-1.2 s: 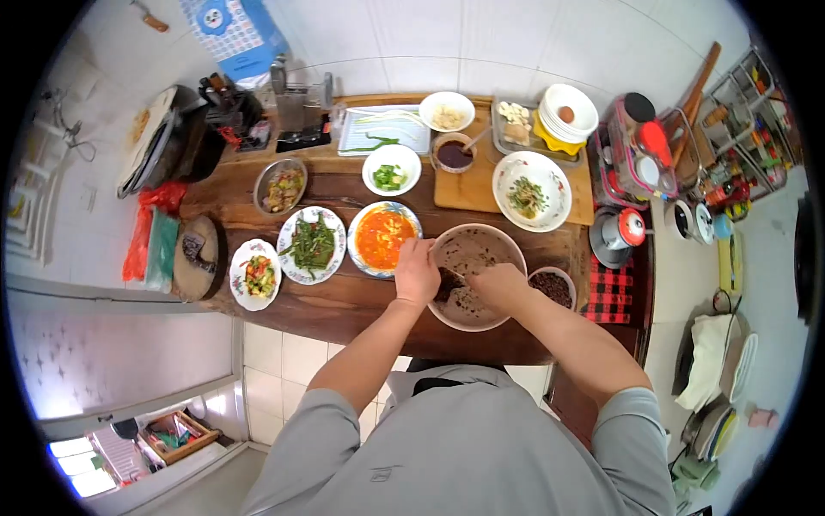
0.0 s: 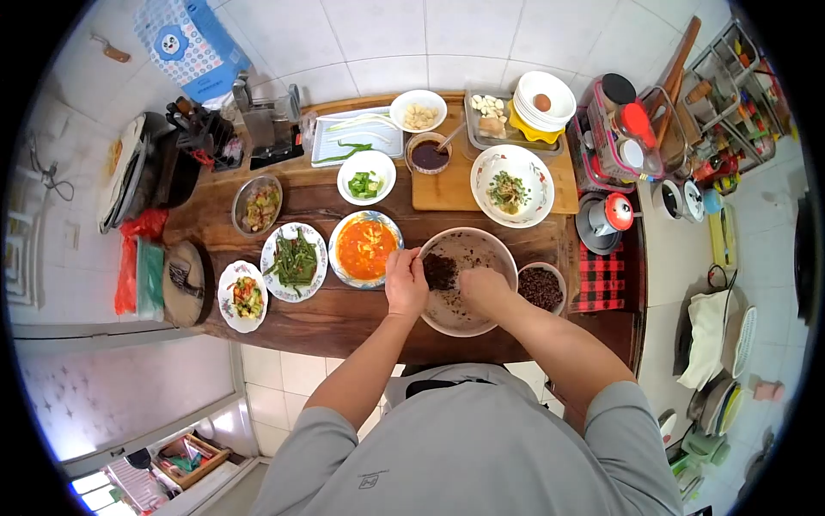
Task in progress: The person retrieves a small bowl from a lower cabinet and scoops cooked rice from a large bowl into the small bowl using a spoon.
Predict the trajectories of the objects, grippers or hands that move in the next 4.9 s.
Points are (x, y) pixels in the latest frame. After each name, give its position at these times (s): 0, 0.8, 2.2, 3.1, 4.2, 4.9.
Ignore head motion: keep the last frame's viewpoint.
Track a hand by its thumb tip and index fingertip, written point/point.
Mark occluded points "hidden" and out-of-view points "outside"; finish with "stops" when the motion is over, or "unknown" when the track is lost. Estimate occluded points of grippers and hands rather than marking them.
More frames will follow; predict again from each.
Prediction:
white plastic rice paddle: (452, 276) (463, 277) (551, 293) (559, 278) (460, 310) (455, 274)
left hand: (417, 259)/(420, 252) (421, 266)/(428, 250) (539, 322)/(542, 313) (493, 278)/(493, 270) (415, 256)/(420, 249) (416, 257)/(421, 249)
right hand: (470, 292)/(471, 291) (479, 291)/(474, 278) (567, 323)/(561, 305) (564, 309)/(565, 286) (477, 318)/(476, 313) (463, 291)/(468, 292)

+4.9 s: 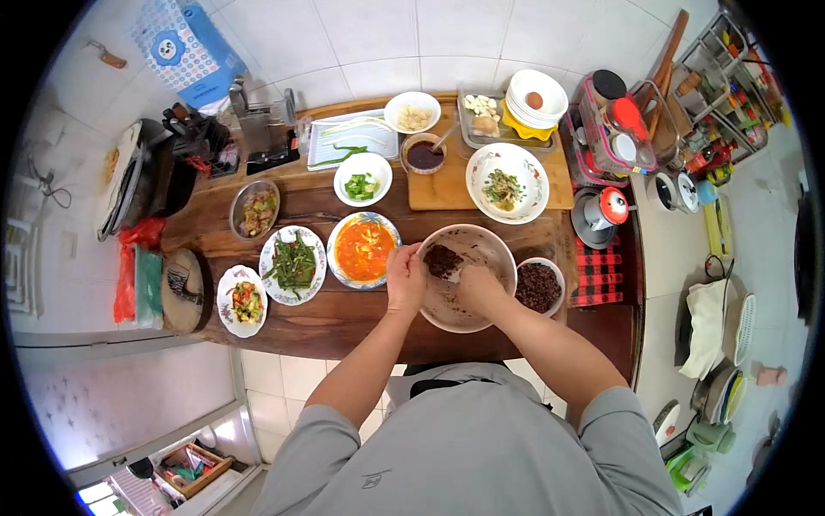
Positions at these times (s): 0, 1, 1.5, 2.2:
white plastic rice paddle: (454, 271) (472, 262) (476, 274) (551, 283)
left hand: (415, 255)/(420, 247) (417, 259)/(424, 238) (417, 255)/(421, 235) (482, 268)/(487, 264)
right hand: (462, 288)/(468, 288) (474, 275)/(475, 274) (482, 294)/(485, 272) (564, 315)/(559, 294)

